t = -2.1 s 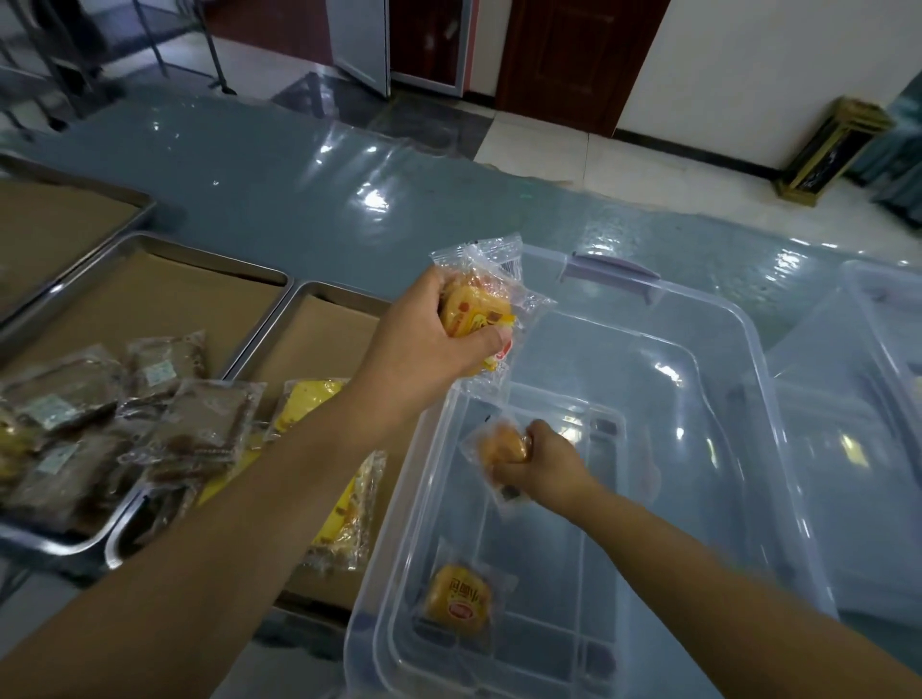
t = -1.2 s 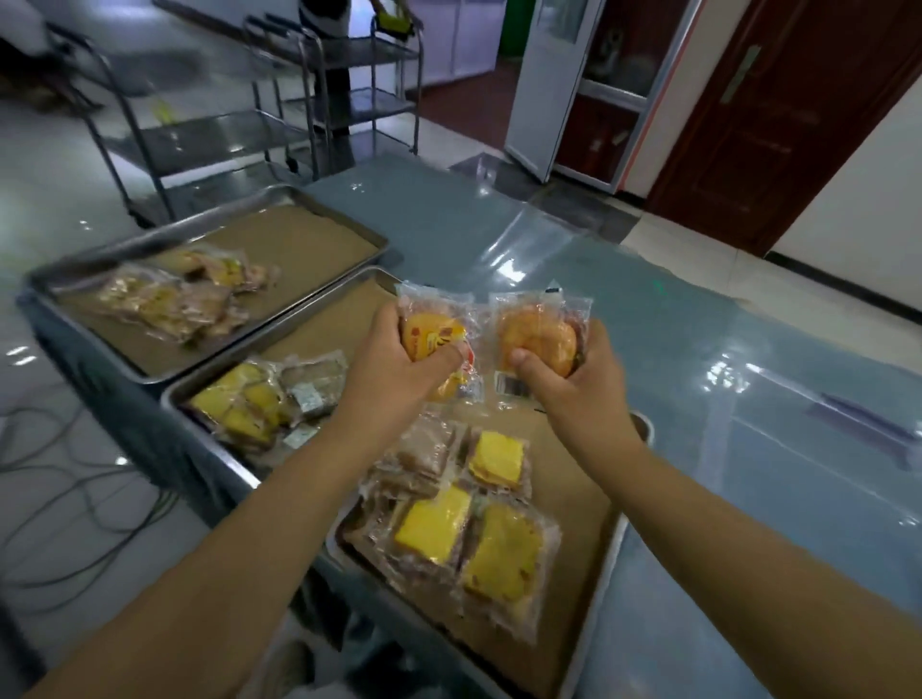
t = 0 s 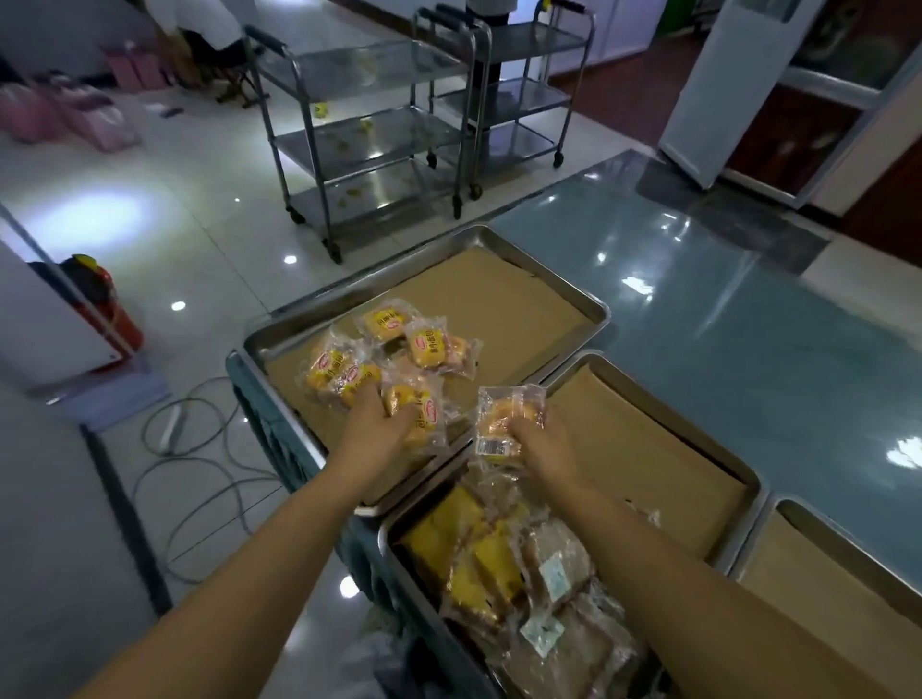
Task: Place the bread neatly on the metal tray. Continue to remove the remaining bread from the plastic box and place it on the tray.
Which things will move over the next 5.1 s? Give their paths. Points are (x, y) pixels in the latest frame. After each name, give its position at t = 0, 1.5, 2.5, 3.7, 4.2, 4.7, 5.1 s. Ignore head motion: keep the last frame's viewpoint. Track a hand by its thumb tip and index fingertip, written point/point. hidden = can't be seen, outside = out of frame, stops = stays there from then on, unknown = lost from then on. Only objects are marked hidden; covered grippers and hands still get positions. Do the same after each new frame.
yellow wrapped bread bun: outside outside outside outside (443, 456) (316, 369) (356, 312)
left hand: (413, 402)/(399, 389) (631, 413)/(635, 407) outside outside (444, 471)/(446, 437) (313, 371)/(310, 347) (350, 287)/(360, 276)
right hand: (505, 420)/(514, 411) (693, 449)/(680, 432) outside outside (447, 492)/(437, 513) (367, 374)/(368, 363) (386, 307)/(379, 316)

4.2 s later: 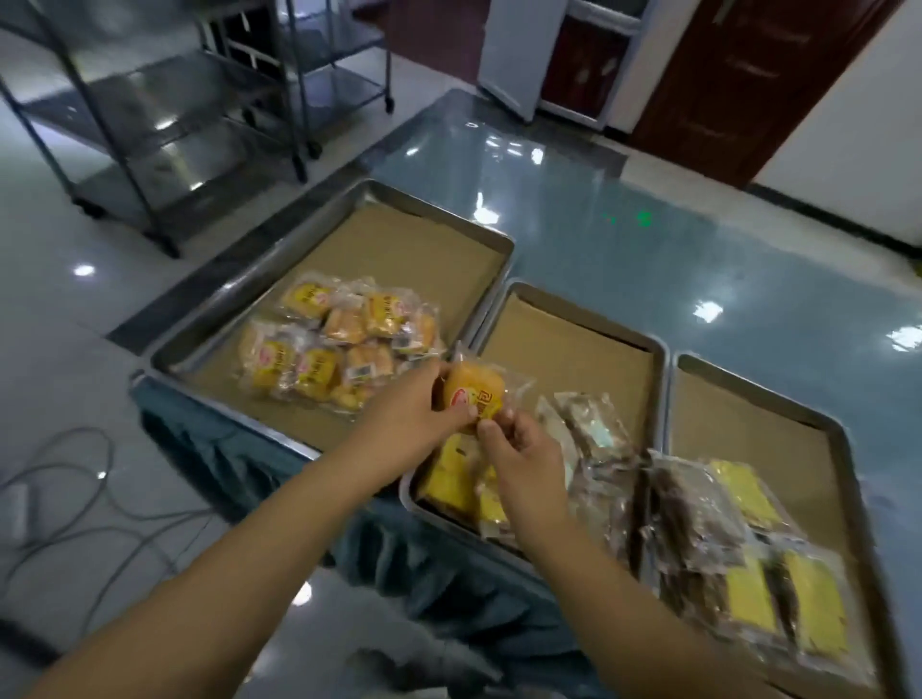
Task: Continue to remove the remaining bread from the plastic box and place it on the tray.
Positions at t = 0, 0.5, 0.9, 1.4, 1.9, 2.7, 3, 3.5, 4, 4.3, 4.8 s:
yellow wrapped bread bun: (474, 391) (293, 353) (302, 285) (338, 228) (370, 202) (371, 196) (370, 187) (370, 187) (374, 188) stops
yellow wrapped bread bun: hidden hidden hidden hidden (372, 305) (380, 300) (407, 245) (412, 235) (414, 241) (401, 235) (412, 218)
left hand: (479, 403)/(466, 375) (293, 357)/(283, 333) (286, 263)/(289, 249) (332, 230)/(327, 202) (360, 199)/(360, 176) (387, 222)/(386, 192) (405, 216)/(414, 225) (405, 236)/(404, 237) (376, 224)/(390, 202) (377, 230)/(391, 203) (378, 231)/(384, 201)
right hand: (484, 422)/(484, 441) (350, 346)/(347, 334) (332, 277)/(327, 288) (371, 228)/(365, 234) (392, 261)/(388, 255) (393, 288)/(388, 283) (427, 241)/(428, 242) (413, 245)/(420, 248) (423, 251)/(439, 231) (391, 246)/(414, 221) (403, 224)/(426, 205)

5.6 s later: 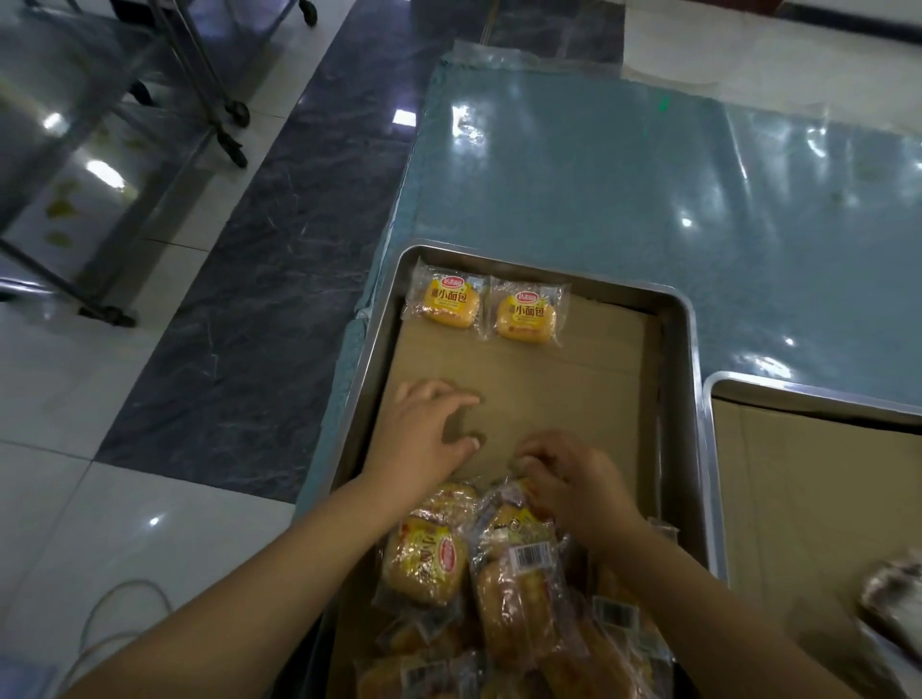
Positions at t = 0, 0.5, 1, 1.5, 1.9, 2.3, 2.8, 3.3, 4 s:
yellow wrapped bread bun: (447, 502) (447, 508) (437, 387) (440, 359) stops
yellow wrapped bread bun: (514, 520) (524, 533) (562, 446) (554, 410) (549, 414) (530, 380) (519, 364) (523, 370) (523, 370)
yellow wrapped bread bun: (425, 559) (425, 559) (425, 559) (425, 559) (425, 559) (425, 559) (425, 559) (428, 550) (599, 409)
left hand: (481, 438)/(480, 391) (430, 491)/(430, 497) (412, 391)/(415, 335) (466, 409)/(461, 350) (460, 410)/(462, 351) (456, 411)/(462, 352) (450, 415)/(465, 351) (460, 524)/(457, 485) (566, 401)/(543, 395)
right hand: (521, 460)/(512, 459) (526, 507)/(535, 515) (588, 412)/(583, 421) (581, 426)/(581, 427) (573, 429)/(599, 409) (518, 392)/(537, 345) (508, 379)/(552, 329) (517, 500)/(515, 504) (610, 409)/(613, 404)

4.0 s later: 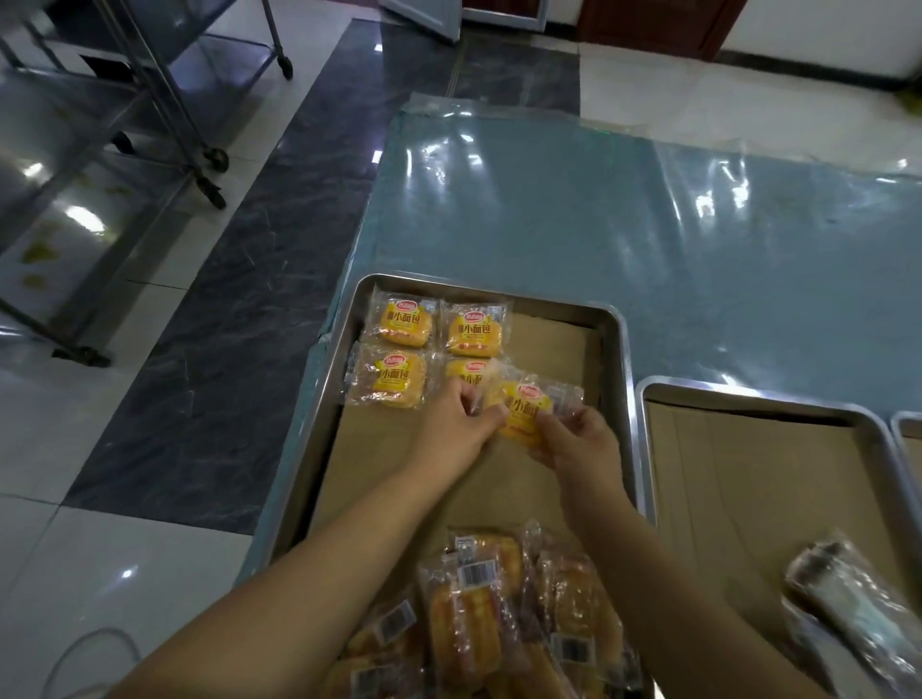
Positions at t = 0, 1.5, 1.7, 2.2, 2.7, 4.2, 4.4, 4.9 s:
yellow wrapped bread bun: (524, 409) (550, 343) stops
yellow wrapped bread bun: (465, 620) (465, 620) (465, 620) (466, 631) (489, 504) (538, 466) (530, 462) (549, 400)
left hand: (503, 406)/(483, 402) (499, 462)/(498, 404) (478, 513)/(460, 506) (480, 605)/(470, 564) (480, 484)/(479, 461) (484, 425)/(490, 381) (485, 426)/(495, 378) (487, 427)/(499, 381)
right hand: (543, 412)/(548, 407) (532, 453)/(522, 445) (531, 504)/(525, 513) (535, 534)/(529, 535) (504, 519)/(508, 511) (570, 460)/(563, 439) (546, 495)/(528, 456) (566, 433)/(545, 389)

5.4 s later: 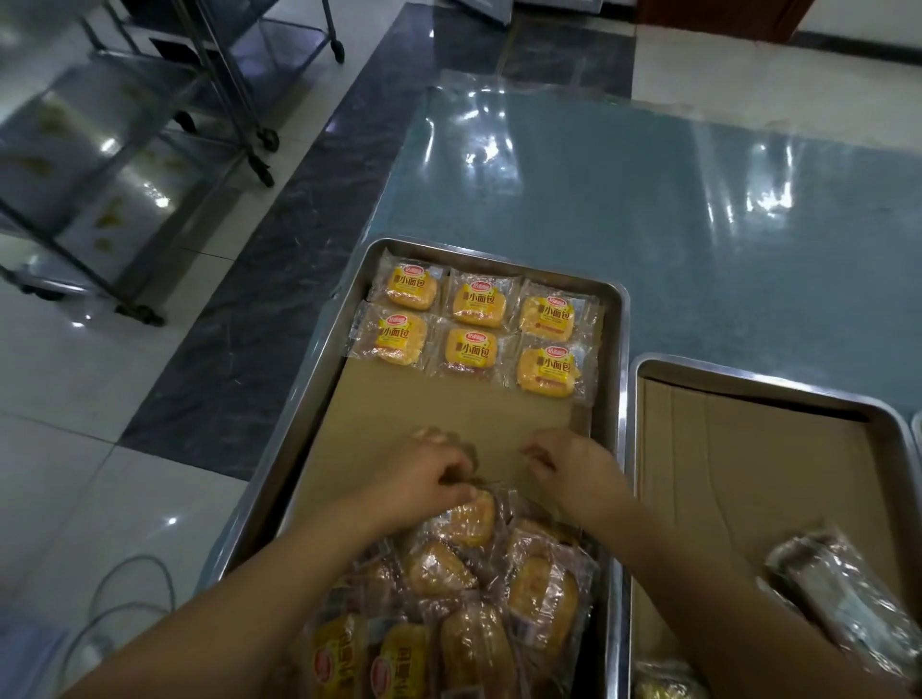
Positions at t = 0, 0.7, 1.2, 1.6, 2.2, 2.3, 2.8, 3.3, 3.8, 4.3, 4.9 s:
yellow wrapped bread bun: (465, 517) (382, 432) (371, 404) (390, 441) (382, 401) (380, 399) stops
yellow wrapped bread bun: (439, 569) (439, 569) (439, 569) (439, 569) (439, 569) (439, 569) (440, 567) (473, 437) (456, 409) stops
left hand: (478, 490)/(474, 470) (346, 454)/(370, 445) (368, 446)/(386, 405) (363, 454)/(395, 418) (372, 410)/(387, 373) (370, 407)/(386, 369) (436, 537)/(453, 505) (433, 470)/(451, 454) (415, 464)/(434, 435) (439, 476)/(461, 440) (546, 554)/(546, 546)
right hand: (527, 456)/(517, 447) (422, 459)/(416, 464) (409, 429)/(410, 426) (445, 443)/(436, 434) (459, 448)/(448, 439) (466, 447)/(455, 438) (455, 553)/(455, 555) (495, 468)/(505, 437) (490, 460)/(481, 433) (549, 474)/(540, 461) (553, 558)/(568, 556)

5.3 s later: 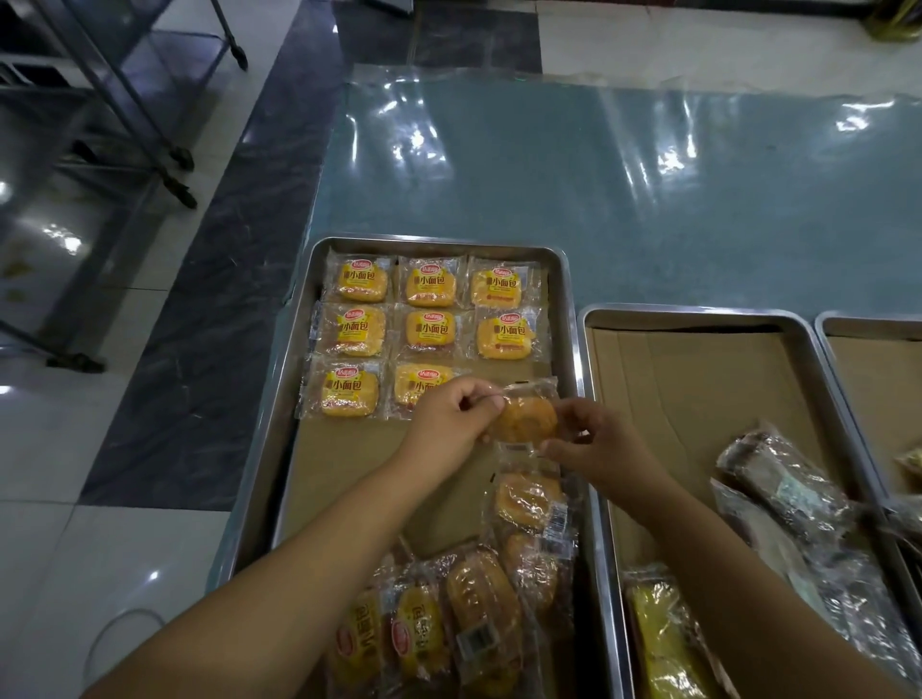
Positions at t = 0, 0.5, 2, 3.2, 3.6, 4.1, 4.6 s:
yellow wrapped bread bun: (526, 418) (515, 406) (506, 393) stops
yellow wrapped bread bun: (530, 504) (530, 504) (410, 454) (313, 460) (317, 460) (322, 454) (326, 454)
yellow wrapped bread bun: (370, 544) (370, 544) (370, 544) (374, 539) (448, 467) (433, 471) (424, 453)
left hand: (496, 401)/(504, 400) (483, 417)/(501, 394) (392, 472)/(391, 463) (335, 494)/(349, 470) (343, 484)/(362, 452) (355, 494)/(376, 459) (329, 484)/(355, 446)
right hand: (537, 448)/(539, 426) (538, 430)/(533, 418) (444, 461)/(446, 457) (392, 540)/(390, 549) (448, 491)/(444, 490) (420, 512)/(419, 507) (423, 481)/(407, 455)

